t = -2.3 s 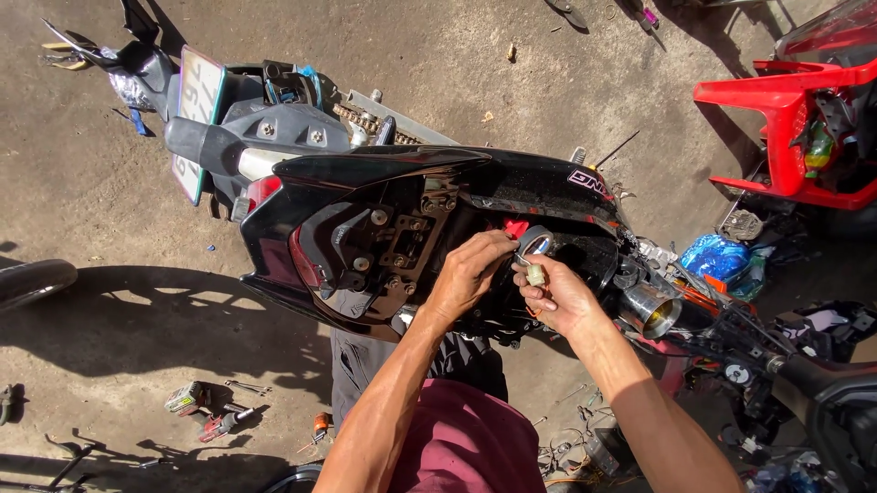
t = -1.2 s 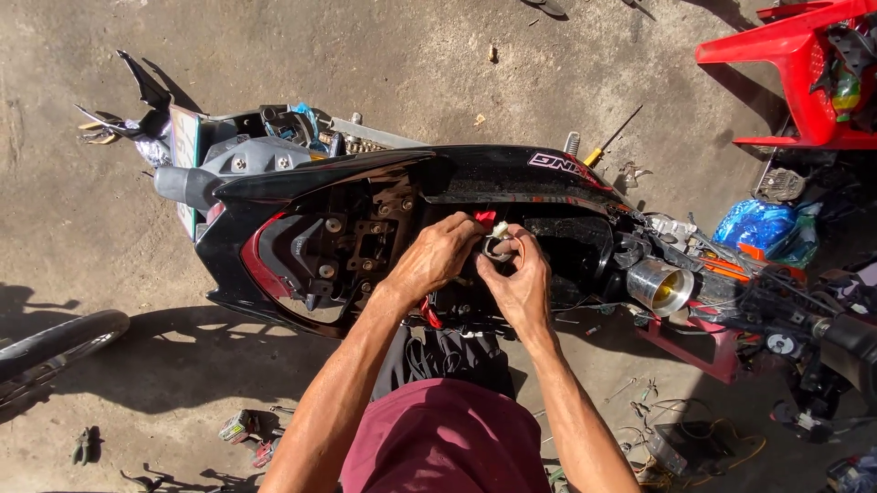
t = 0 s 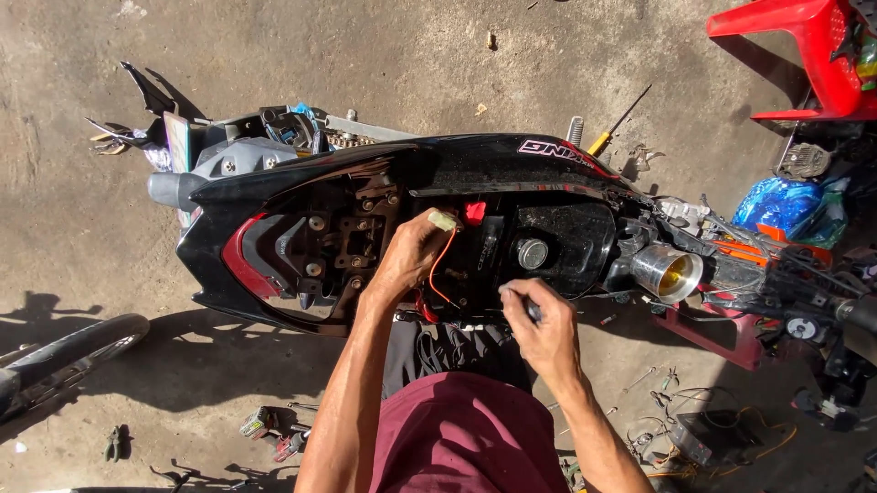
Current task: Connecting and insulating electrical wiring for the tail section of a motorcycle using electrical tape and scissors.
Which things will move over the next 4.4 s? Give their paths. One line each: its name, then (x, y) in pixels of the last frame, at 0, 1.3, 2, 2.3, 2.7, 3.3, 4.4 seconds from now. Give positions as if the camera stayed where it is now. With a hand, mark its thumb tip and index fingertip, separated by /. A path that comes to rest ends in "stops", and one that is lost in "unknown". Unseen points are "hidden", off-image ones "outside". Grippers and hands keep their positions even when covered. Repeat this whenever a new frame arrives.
roll of black electrical tape: (530, 310) (512, 252) (526, 299) (507, 307) (509, 306) (500, 326) (515, 287)
white connector with orange wire: (441, 220) (504, 216) (498, 219) (499, 210) (492, 219) (470, 266) (511, 256)
left hand: (454, 230)/(454, 238) (473, 234)/(473, 238) (478, 228)/(474, 231) (473, 224)/(472, 226) (464, 244)/(446, 208) (489, 287)/(501, 293) (455, 243)/(454, 232)
right hand: (510, 298)/(499, 301) (482, 231)/(483, 225) (527, 269)/(510, 261) (496, 278)/(480, 270) (501, 273)/(498, 271) (498, 310)/(498, 301) (499, 263)/(501, 254)

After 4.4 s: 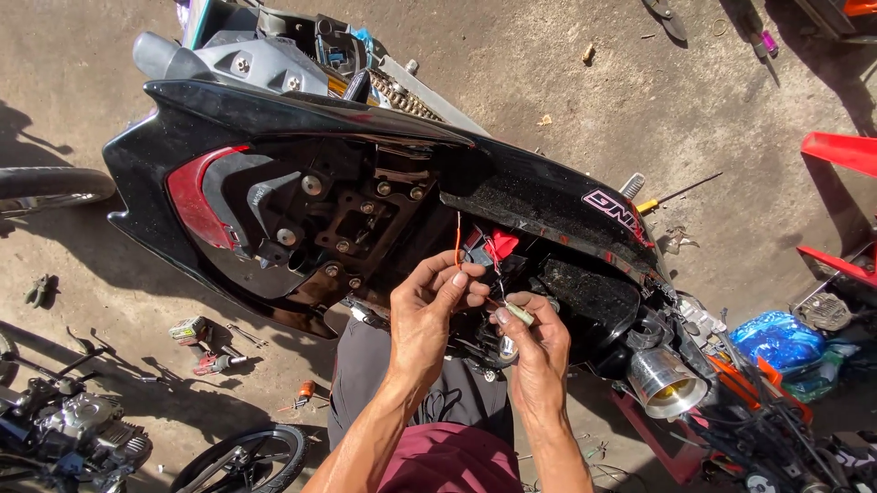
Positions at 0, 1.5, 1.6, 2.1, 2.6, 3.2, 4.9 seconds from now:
roll of black electrical tape: (507, 348) (525, 322) (529, 317) (527, 317) (526, 318) hidden hidden
white connector with orange wire: (519, 314) (491, 304) (491, 301) (496, 319) (499, 296) (478, 300) hidden
left hand: (463, 273)/(467, 257) (499, 275)/(489, 271) (497, 274)/(488, 271) (487, 269)/(483, 268) (494, 280)/(492, 271) (459, 330)/(443, 293) (422, 267)/(428, 256)
right hand: (501, 312)/(507, 301) (490, 301)/(492, 298) (486, 296)/(494, 292) (488, 285)/(489, 281) (502, 287)/(503, 285) (492, 276)/(492, 280) unknown

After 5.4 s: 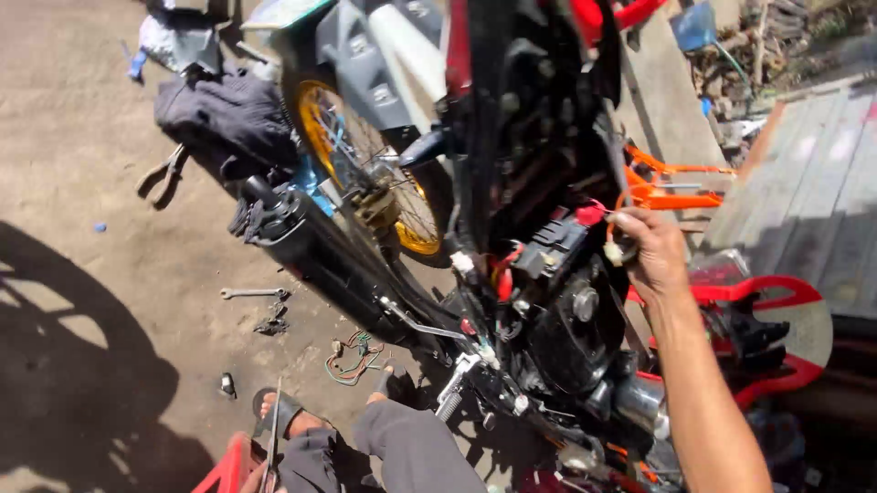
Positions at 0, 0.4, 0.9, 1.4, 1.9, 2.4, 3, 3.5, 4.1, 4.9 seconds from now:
roll of black electrical tape: (625, 248) (717, 285) (728, 253) (729, 254) (742, 241) (737, 242) (745, 232) (751, 229) (748, 240) (754, 231)
white connector with orange wire: (612, 253) (702, 295) (711, 278) (719, 276) (732, 257) (723, 255) (732, 246) (744, 244) (742, 253) (752, 242)
large steel scissors: (273, 441) (553, 376) (623, 285) (607, 294) (582, 321) (607, 311) (613, 318) (612, 321) (618, 323) (615, 333)
left hand: (278, 459)/(280, 446) (472, 393)/(532, 385) (622, 312)/(599, 270) (595, 309)/(581, 280) (574, 362)/(561, 293) (595, 345)/(588, 282) (619, 360)/(597, 296) (620, 363)/(594, 298) (616, 359)/(600, 302) (610, 367)/(597, 313)
right hand: (620, 223)/(618, 222) (698, 254)/(697, 248) (699, 249)/(685, 241) (695, 246)/(690, 246) (728, 227)/(695, 237) (716, 233)/(699, 237) (723, 221)/(710, 232) (732, 217)/(712, 230) (731, 221)/(712, 244) (744, 211)/(719, 237)

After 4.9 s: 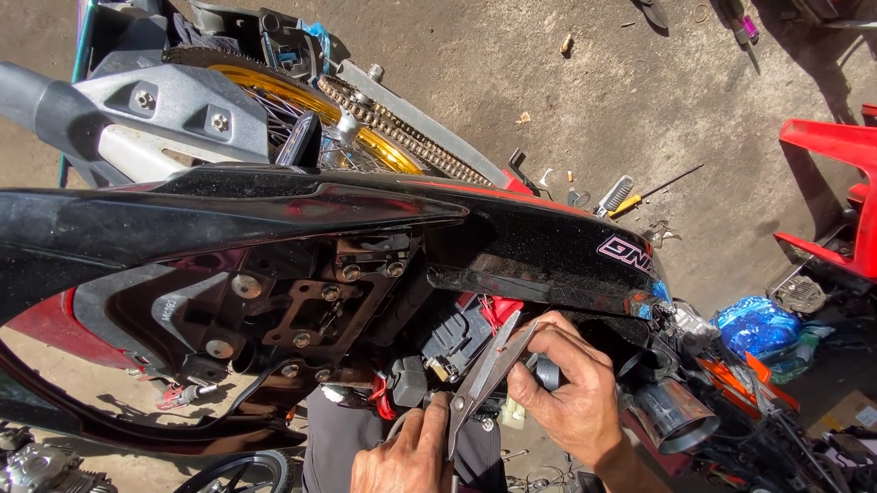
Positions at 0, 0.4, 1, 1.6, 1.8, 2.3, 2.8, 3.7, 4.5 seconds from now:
roll of black electrical tape: (545, 373) (552, 380) (551, 382) (559, 380) (556, 381) hidden hidden hidden (569, 381)
white connector with orange wire: (514, 412) (521, 408) (519, 406) (538, 407) (539, 410) (551, 409) (541, 409) (534, 415) (552, 409)
large steel scissors: (460, 404) (463, 410) (458, 412) (470, 402) (472, 404) (464, 414) (462, 413) (473, 413) (445, 442)
left hand: (439, 450)/(438, 389) (445, 453)/(446, 424) (428, 438)/(434, 398) (439, 428)/(441, 383) (437, 443)/(446, 397) (456, 446)/(483, 452) (448, 469)/(464, 405) (458, 463)/(455, 394) (433, 442)/(416, 435)
right hand: (510, 368)/(517, 361) (505, 363)/(508, 368) (509, 372)/(498, 362) (518, 371)/(503, 362) (517, 376)/(497, 364) (513, 382)/(500, 377) (517, 377)/(503, 374) (511, 379)/(500, 379) (526, 388)/(511, 375)

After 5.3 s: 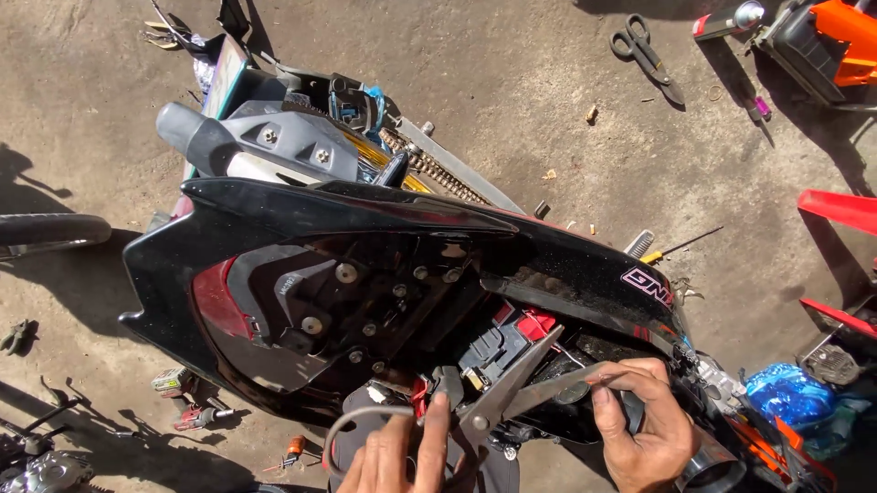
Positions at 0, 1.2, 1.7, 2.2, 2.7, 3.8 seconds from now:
roll of black electrical tape: (629, 409) (610, 422) (601, 413) (592, 404) (583, 394) hidden
white connector with orange wire: hidden (563, 395) (545, 380) (469, 328) (466, 353) hidden
large steel scissors: (478, 422) (492, 318) stops
left hand: (440, 431)/(432, 389) (564, 411)/(562, 380) (529, 372)/(531, 372) (483, 374)/(484, 362) (489, 387)/(497, 354) (502, 375)/(529, 366)
right hand: (596, 386)/(602, 380) (571, 406)/(574, 394) (540, 377)/(557, 347) (543, 345)/(551, 333) (550, 356)/(553, 349) (551, 370)/(544, 378)

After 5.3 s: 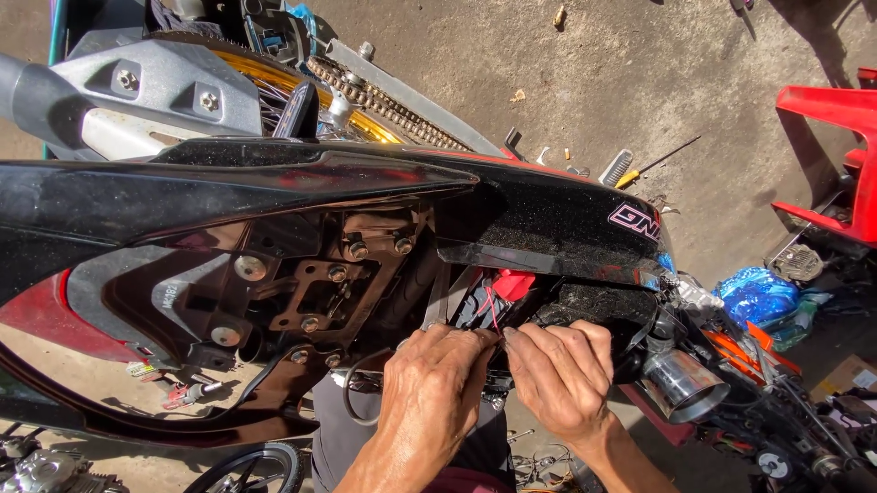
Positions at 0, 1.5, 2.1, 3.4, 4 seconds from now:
left hand: (487, 349)/(494, 343) (489, 346)/(496, 324) (484, 349)/(492, 321) (491, 348)/(495, 328) (495, 384)/(498, 342)
right hand: (507, 336)/(509, 333) (511, 337)/(510, 338) (510, 343)/(505, 341) (513, 341)/(510, 334) (645, 361)/(573, 329)

